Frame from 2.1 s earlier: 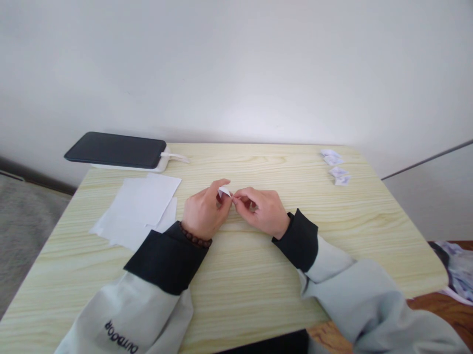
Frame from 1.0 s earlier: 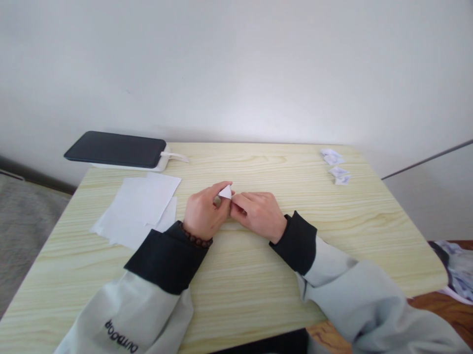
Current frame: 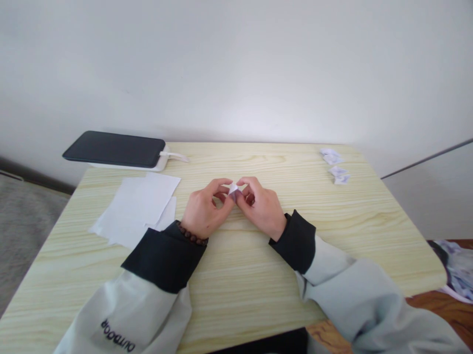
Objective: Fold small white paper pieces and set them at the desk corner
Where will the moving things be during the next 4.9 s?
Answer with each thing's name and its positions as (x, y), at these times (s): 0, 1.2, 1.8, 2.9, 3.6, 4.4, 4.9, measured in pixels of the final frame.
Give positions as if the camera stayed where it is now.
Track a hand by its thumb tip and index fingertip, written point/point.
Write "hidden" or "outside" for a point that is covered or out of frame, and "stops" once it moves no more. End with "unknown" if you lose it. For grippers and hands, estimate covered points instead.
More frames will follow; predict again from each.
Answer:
small folded white paper: (235, 191) (232, 192) (236, 194) (234, 198) (236, 197) (234, 206) (232, 195)
left hand: (232, 196)/(233, 184) (237, 193)/(235, 186) (236, 190)/(235, 190) (235, 187)/(234, 194) (239, 198)/(237, 193) (239, 194)/(235, 197) (242, 203)/(238, 198)
right hand: (237, 196)/(237, 186) (247, 197)/(231, 187) (245, 200)/(238, 190) (241, 196)/(244, 199) (239, 197)/(243, 204) (239, 200)/(244, 210) (241, 195)/(243, 205)

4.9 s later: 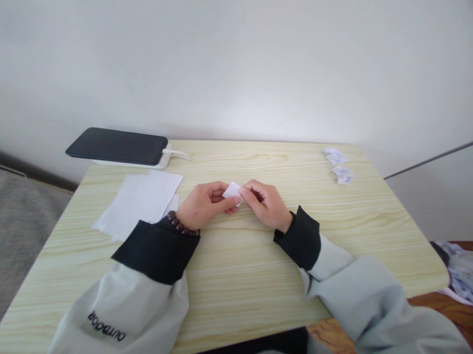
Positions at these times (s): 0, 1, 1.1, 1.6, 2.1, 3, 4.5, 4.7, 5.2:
left hand: (243, 201)/(238, 196) (240, 201)/(234, 191) (240, 201)/(235, 194) (236, 199)/(237, 184) (228, 198)/(231, 185) (230, 193)/(234, 192) (228, 191)/(229, 190) (229, 191)/(229, 190) (226, 190)/(226, 187)
right hand: (241, 193)/(243, 203) (241, 192)/(246, 203) (241, 193)/(246, 204) (244, 187)/(247, 198) (246, 195)/(239, 186) (243, 191)/(239, 193) (239, 191)/(238, 194) (239, 191)/(238, 193) (238, 191)/(239, 189)

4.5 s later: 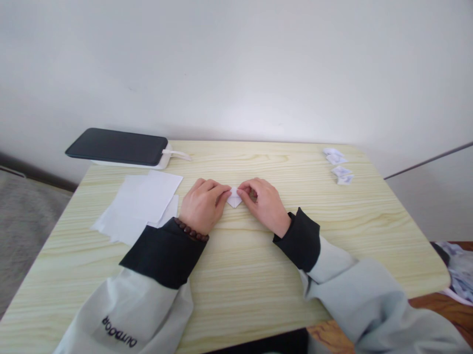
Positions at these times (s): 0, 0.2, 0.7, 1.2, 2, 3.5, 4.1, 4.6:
small folded white paper: (234, 198) (234, 198) (233, 197) (234, 195) (236, 200) (235, 194) (236, 185) (236, 188)
left hand: (229, 192)/(230, 191) (229, 192)/(230, 191) (227, 191)/(227, 188) (230, 193)/(230, 189) (236, 192)/(235, 193) (236, 192)/(235, 190) (229, 180)/(232, 186) (237, 191)/(231, 182)
right hand: (239, 192)/(239, 195) (239, 191)/(239, 194) (238, 192)/(240, 190) (237, 194)/(237, 188) (239, 197)/(241, 192) (246, 193)/(245, 201) (248, 190)/(243, 190) (245, 193)/(242, 183)

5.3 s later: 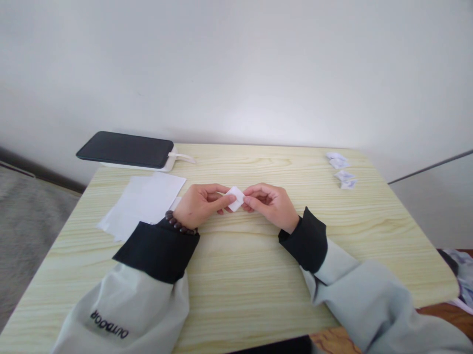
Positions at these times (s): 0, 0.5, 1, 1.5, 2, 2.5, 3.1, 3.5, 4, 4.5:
right hand: (244, 202)/(242, 198) (247, 200)/(243, 198) (244, 203)/(241, 201) (250, 203)/(240, 207) (244, 199)/(244, 201) (243, 201)/(243, 205) (241, 208)/(240, 211) (245, 199)/(244, 205) (244, 201)/(248, 211) (244, 203)/(249, 213)

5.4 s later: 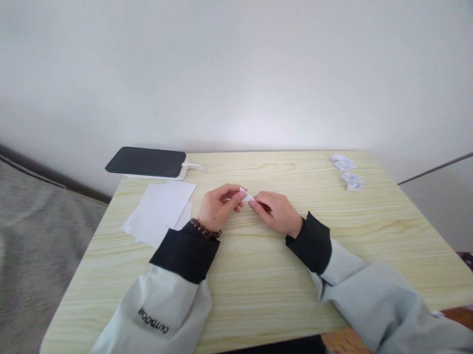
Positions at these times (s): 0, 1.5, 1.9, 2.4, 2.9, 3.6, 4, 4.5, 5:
right hand: (251, 204)/(258, 213) (251, 198)/(254, 206) (251, 198)/(252, 205) (249, 203)/(255, 212) (247, 209)/(253, 216) (249, 207)/(251, 207) (250, 203)/(251, 203) (249, 205)/(251, 202) (249, 204)/(250, 206)

